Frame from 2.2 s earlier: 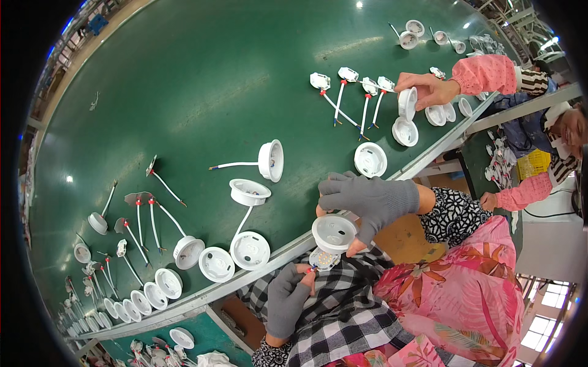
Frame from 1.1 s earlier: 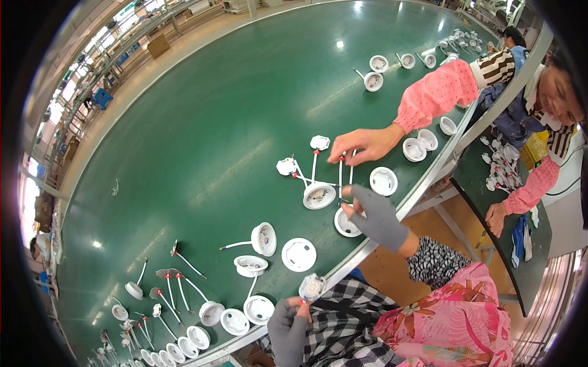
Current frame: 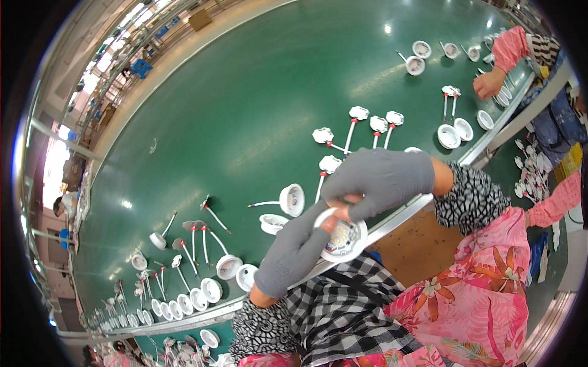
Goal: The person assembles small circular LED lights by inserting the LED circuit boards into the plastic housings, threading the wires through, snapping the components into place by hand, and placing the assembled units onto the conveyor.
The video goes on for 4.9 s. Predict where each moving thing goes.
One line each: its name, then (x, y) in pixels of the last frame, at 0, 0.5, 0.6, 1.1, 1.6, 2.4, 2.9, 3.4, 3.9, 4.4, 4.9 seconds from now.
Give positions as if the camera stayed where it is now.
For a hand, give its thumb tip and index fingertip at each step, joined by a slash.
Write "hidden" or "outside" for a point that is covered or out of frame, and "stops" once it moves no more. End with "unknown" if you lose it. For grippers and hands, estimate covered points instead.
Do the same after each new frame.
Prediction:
assembled white LED light with wire: (341, 236) (238, 259) (235, 259) (255, 258) (241, 242) (237, 244) (240, 245) (232, 252) (225, 257) (218, 255) (207, 260)
left hand: (330, 220)/(333, 203) (280, 252)/(282, 231) (279, 252)/(281, 231) (296, 250)/(297, 235) (285, 239)/(284, 222) (304, 256)/(283, 226) (317, 263)/(285, 229) (321, 267)/(284, 235) (312, 271)/(283, 236) (293, 265)/(292, 238) (288, 265)/(297, 241)
right hand: (342, 218)/(343, 204) (307, 246)/(300, 233) (306, 247)/(299, 236) (305, 243)/(311, 238) (306, 233)/(298, 226) (315, 217)/(300, 223) (315, 218)/(301, 224) (312, 221)/(296, 230) (308, 224)/(296, 232) (303, 232)/(300, 228) (301, 235)/(299, 229)

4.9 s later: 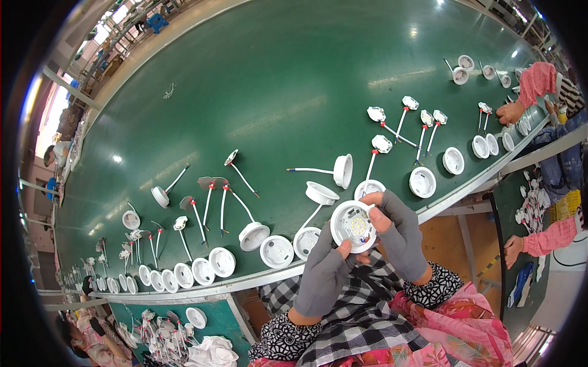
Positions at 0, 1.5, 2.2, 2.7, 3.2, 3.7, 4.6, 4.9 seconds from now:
assembled white LED light with wire: (354, 227) (358, 226) (367, 172) (448, 87) (442, 68) (438, 72) (434, 81) (434, 81)
left hand: (346, 242)/(352, 217) (362, 232)/(356, 206) (375, 176)/(376, 159) (366, 207)/(366, 197) (376, 225)/(382, 228) (372, 250)/(377, 240) (317, 217)/(303, 207) (326, 208)/(305, 178)
right hand: (374, 209)/(363, 204) (363, 225)/(365, 216) (399, 182)/(391, 182) (466, 88)/(465, 104) (435, 68)/(448, 71) (437, 68)/(445, 73) (357, 217)/(358, 213) (397, 172)/(398, 171)

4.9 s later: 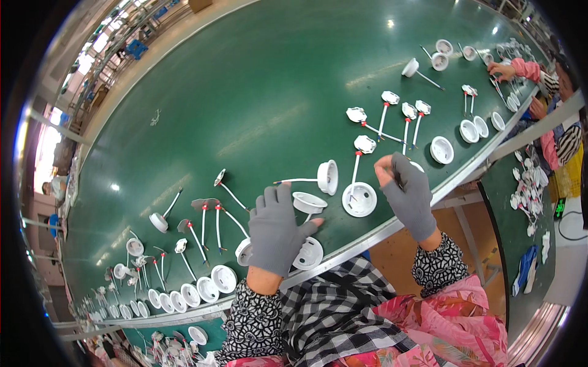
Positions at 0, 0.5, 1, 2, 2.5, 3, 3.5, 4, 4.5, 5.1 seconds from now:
LED board with white wire and red grommet: (365, 145) (365, 145) (368, 131) (355, 174) (358, 177) (333, 209) (332, 273) (317, 288) (313, 282) (310, 287)
assembled white LED light with wire: (310, 203) (252, 149) (268, 128) (254, 137) stops
left hand: (314, 219)/(289, 192) (268, 151)/(235, 131) (300, 134)/(281, 114) (309, 269)/(308, 279) (273, 262)/(305, 265) (293, 280)/(307, 279) (270, 317)/(287, 321) (301, 303)/(307, 294) (297, 298)/(298, 291) (297, 302)/(296, 293)
right hand: (378, 174)/(380, 172) (363, 170)/(376, 172) (364, 159)/(370, 166) (333, 222)/(326, 230) (339, 219)/(331, 229) (316, 246)/(320, 251) (330, 296)/(319, 273) (315, 304)/(313, 289) (310, 295)/(305, 281) (307, 299)/(306, 290)

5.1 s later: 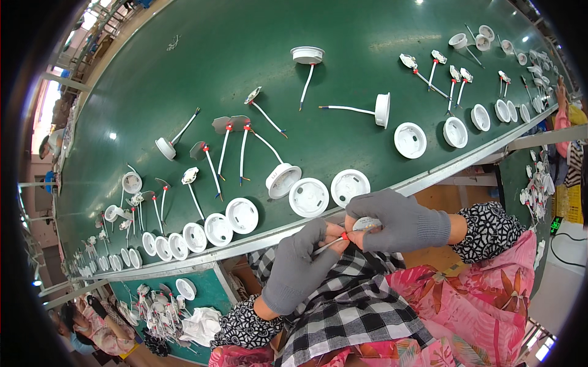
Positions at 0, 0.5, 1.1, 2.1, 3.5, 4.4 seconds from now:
LED board with white wire and red grommet: (365, 225) (365, 223) (364, 225) (362, 229) (368, 177) (387, 230)
white round housing: (350, 188) (350, 188) (350, 188) (350, 188) (347, 206) (270, 250)
left hand: (343, 244)/(341, 233) (342, 239)/(340, 229) (345, 240)/(338, 231) (345, 246)/(346, 228) (338, 178)/(344, 181) (260, 289)/(273, 217)
right hand: (359, 240)/(355, 229) (356, 233)/(354, 235) (357, 235)/(357, 231) (353, 238)/(347, 237) (380, 160)/(369, 164) (370, 247)/(375, 241)

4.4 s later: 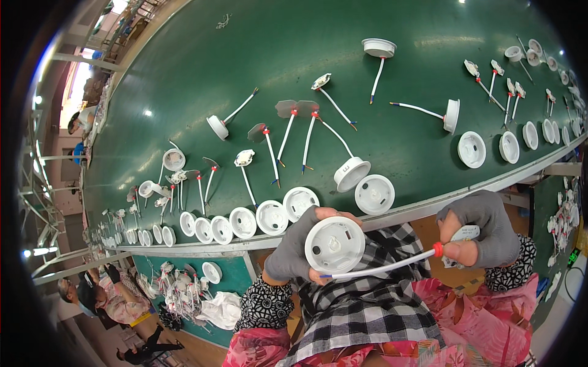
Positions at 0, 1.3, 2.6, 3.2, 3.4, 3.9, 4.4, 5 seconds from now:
LED board with white wire and red grommet: (461, 240) (367, 252) hidden (359, 258) (358, 262) (344, 266) (343, 270) (371, 274)
white round housing: (334, 246) (343, 254) (335, 249) (351, 253) (351, 257) (350, 255) (339, 255) (359, 268)
left hand: (324, 287)/(341, 212) (347, 297)/(338, 227) (343, 285)/(334, 227) (358, 286)/(352, 228) (340, 280)/(345, 229) (329, 268)/(335, 245) (317, 265)/(322, 255) (341, 272)/(348, 264)
right hand: (446, 255)/(448, 249) (378, 261)/(383, 250) (350, 270)/(355, 257) (362, 272)/(366, 258) (362, 269)/(355, 254) (357, 276)/(359, 261) (348, 279)/(353, 255) (353, 298)/(348, 242)

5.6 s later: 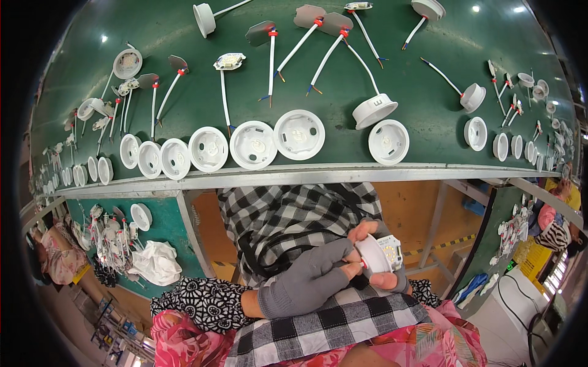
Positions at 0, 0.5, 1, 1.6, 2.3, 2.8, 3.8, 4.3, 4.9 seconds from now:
LED board with white wire and red grommet: (390, 251) (385, 242) (386, 240) (367, 238) (325, 229) (314, 223) (307, 224) (304, 227) (307, 232)
white round housing: (373, 255) (369, 248) (369, 241) (351, 239) (328, 218) (314, 223) (307, 225) (304, 229) (307, 237)
left hand: (355, 268)/(358, 267) (351, 262)/(353, 259) (346, 253)/(347, 252) (325, 245)/(329, 255) (297, 229)/(307, 222) (287, 233)/(296, 225) (280, 227)/(291, 214) (274, 227)/(286, 215) (277, 232)/(291, 217)
right hand: (368, 283)/(356, 233) (368, 268)/(355, 223) (364, 263)/(358, 211) (340, 258)/(341, 213) (343, 252)/(356, 199) (333, 224)/(345, 208) (322, 220)/(326, 207) (317, 225)/(329, 213) (310, 246)/(310, 218)

